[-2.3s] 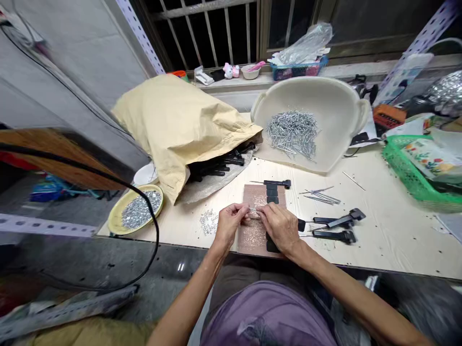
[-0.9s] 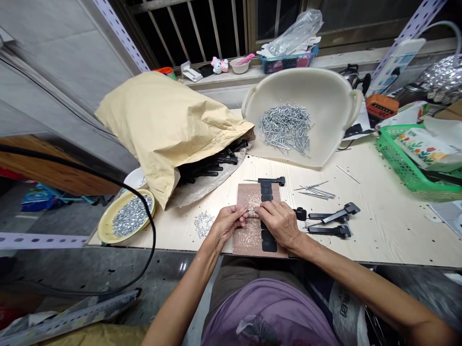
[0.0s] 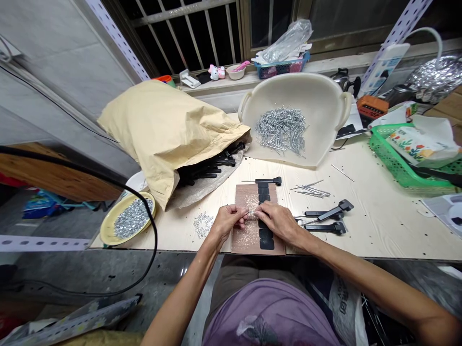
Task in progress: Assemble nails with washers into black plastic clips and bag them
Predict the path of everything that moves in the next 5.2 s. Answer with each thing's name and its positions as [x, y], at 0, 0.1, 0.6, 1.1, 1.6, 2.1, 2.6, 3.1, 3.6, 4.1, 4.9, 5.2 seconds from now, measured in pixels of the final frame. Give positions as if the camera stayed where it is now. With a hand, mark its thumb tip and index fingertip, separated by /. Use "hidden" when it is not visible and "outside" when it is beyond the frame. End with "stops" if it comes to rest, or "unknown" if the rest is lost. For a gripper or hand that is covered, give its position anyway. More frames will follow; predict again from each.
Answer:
black plastic clip with nail: [283, 217] [283, 217] [284, 211] [292, 188] [296, 198] [297, 192] [297, 186] [301, 196] [293, 209] stops
black plastic clip with nail: [269, 181] [269, 181] [269, 181] [269, 181] [269, 181] [269, 181] [269, 181] [269, 181] [262, 180] [266, 175] [264, 211] [265, 211]
left hand: [249, 209]/[246, 216] [249, 210]/[247, 217] [252, 207]/[249, 215] [247, 199]/[252, 205] [246, 201]/[251, 200] [245, 200]/[250, 200] [244, 200]/[249, 200] [244, 200]/[249, 202] [219, 216]/[223, 210] [215, 224]/[219, 222] [229, 204]/[230, 206] [231, 204]/[230, 206]
right hand: [257, 214]/[257, 214] [258, 216]/[256, 213] [260, 211]/[260, 213] [270, 194]/[271, 197] [272, 205]/[273, 210] unknown

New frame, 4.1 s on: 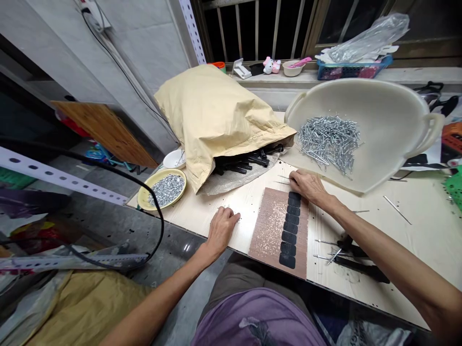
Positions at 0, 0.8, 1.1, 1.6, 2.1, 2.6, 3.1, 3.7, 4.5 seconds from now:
black plastic clip with nail: [300, 185] [297, 224] [299, 225] [309, 229] [316, 231] [310, 228] [318, 230] [320, 230] [324, 227]
left hand: [238, 219]/[241, 218] [262, 206]/[261, 207] [264, 206]/[262, 208] [270, 209]/[268, 206] [274, 210]/[272, 209] [275, 209]/[273, 211] [278, 209]/[273, 212] [280, 209]/[276, 215] [283, 209]/[280, 215]
right hand: [292, 180]/[291, 180] [277, 216]/[267, 206] [279, 218]/[269, 209] [283, 218]/[278, 215] [285, 216]/[284, 216] [285, 215]/[284, 219] [286, 215]/[287, 217] [287, 217]/[288, 219] [292, 216]/[290, 217]

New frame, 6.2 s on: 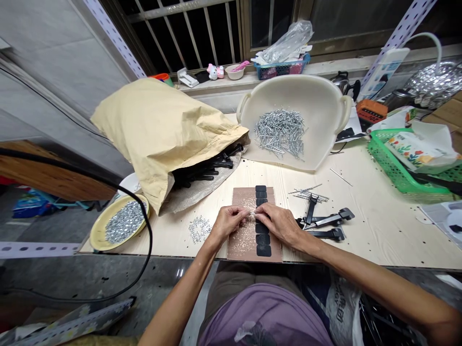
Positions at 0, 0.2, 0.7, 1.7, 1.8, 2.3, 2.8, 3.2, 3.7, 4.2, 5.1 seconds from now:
black plastic clip with nail: [283, 218] [285, 218] [287, 207] [287, 203] [287, 215] [289, 192] [289, 208] [309, 205] hidden hidden hidden
bunch of black clips with nails: [328, 226] [328, 226] [328, 226] [328, 226] [328, 226] [328, 226] [328, 226] [328, 226] [340, 223] [355, 211] hidden
right hand: [258, 217]/[258, 215] [259, 216]/[260, 218] [270, 204]/[268, 205] [271, 202]/[271, 206] [270, 208]/[270, 212] [267, 197]/[269, 201] [267, 209]/[271, 213] [284, 205]/[282, 205] [315, 228]/[310, 226] [326, 209]/[322, 207] [412, 274]/[411, 248]

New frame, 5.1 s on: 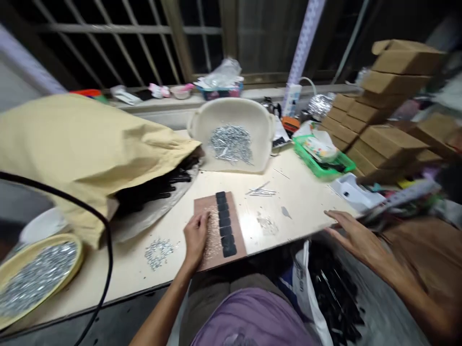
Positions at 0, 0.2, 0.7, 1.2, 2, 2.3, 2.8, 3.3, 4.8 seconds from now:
handful of black plastic clips: hidden hidden [152, 191] [162, 195] [173, 199] [173, 208] [170, 216] [175, 204] [213, 196]
left hand: [209, 214]/[212, 214] [202, 220]/[209, 220] [151, 203]/[147, 191] [158, 207]/[164, 199] [175, 209]/[175, 200] [186, 212]/[189, 208] [183, 207]/[191, 207] [186, 199]/[188, 190] unknown
right hand: [328, 231]/[326, 214] [253, 211]/[247, 204] [160, 190]/[155, 181] [175, 191]/[167, 186] [185, 199]/[187, 197] [183, 202]/[185, 206] [208, 188]/[203, 179] [191, 209]/[187, 204] [230, 202]/[227, 193]

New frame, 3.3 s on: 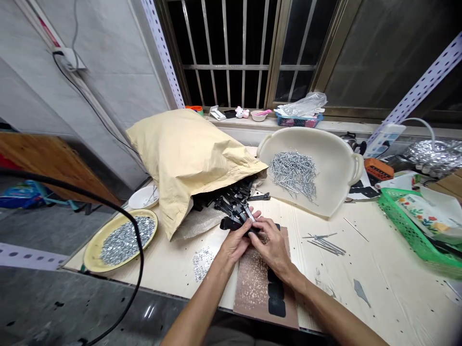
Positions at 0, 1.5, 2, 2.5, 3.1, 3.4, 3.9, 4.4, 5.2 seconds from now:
handful of black plastic clips: [240, 222] [282, 231] [283, 230] [288, 240] [296, 245] [295, 247] [294, 243] [296, 243] [287, 238]
long steel nail: [357, 230] [357, 230] [356, 217] [344, 217] [312, 234] hidden hidden hidden hidden
long steel nail: hidden hidden hidden hidden hidden hidden [311, 232] [321, 225] hidden
right hand: [254, 233]/[251, 227] [298, 245]/[296, 232] [360, 222]/[351, 216] [358, 225]/[368, 203] [337, 247]/[334, 237] [323, 232]/[320, 232] [320, 233]/[318, 235] [338, 228]/[330, 224] [342, 241]/[342, 248]

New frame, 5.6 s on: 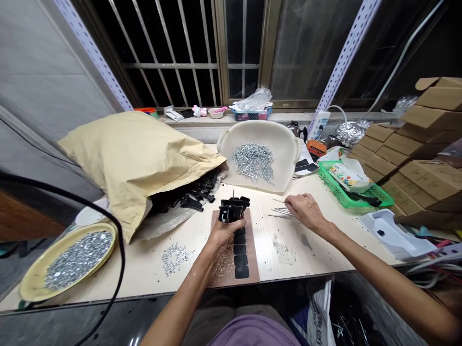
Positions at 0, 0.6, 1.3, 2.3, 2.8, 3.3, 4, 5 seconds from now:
handful of black plastic clips: [232, 210] [250, 211] [244, 209] [236, 202] [230, 206] [230, 205] [222, 209] [234, 208]
long steel nail: [280, 201] [255, 197] hidden hidden hidden hidden hidden hidden
long steel nail: hidden hidden hidden [280, 206] [282, 207] [260, 214] [260, 200] [233, 197]
left hand: [248, 221]/[245, 214] [255, 226]/[253, 220] [250, 225]/[249, 220] [248, 218]/[245, 214] [244, 220]/[241, 214] [247, 215]/[244, 209] [239, 217]/[239, 216] [250, 217]/[246, 218]
right hand: [287, 203]/[286, 205] [264, 211]/[258, 201] [283, 194]/[282, 193] [290, 210]/[291, 215] [290, 207]/[288, 206] [274, 213]/[263, 213] [267, 204]/[261, 202] [252, 196]/[250, 181]

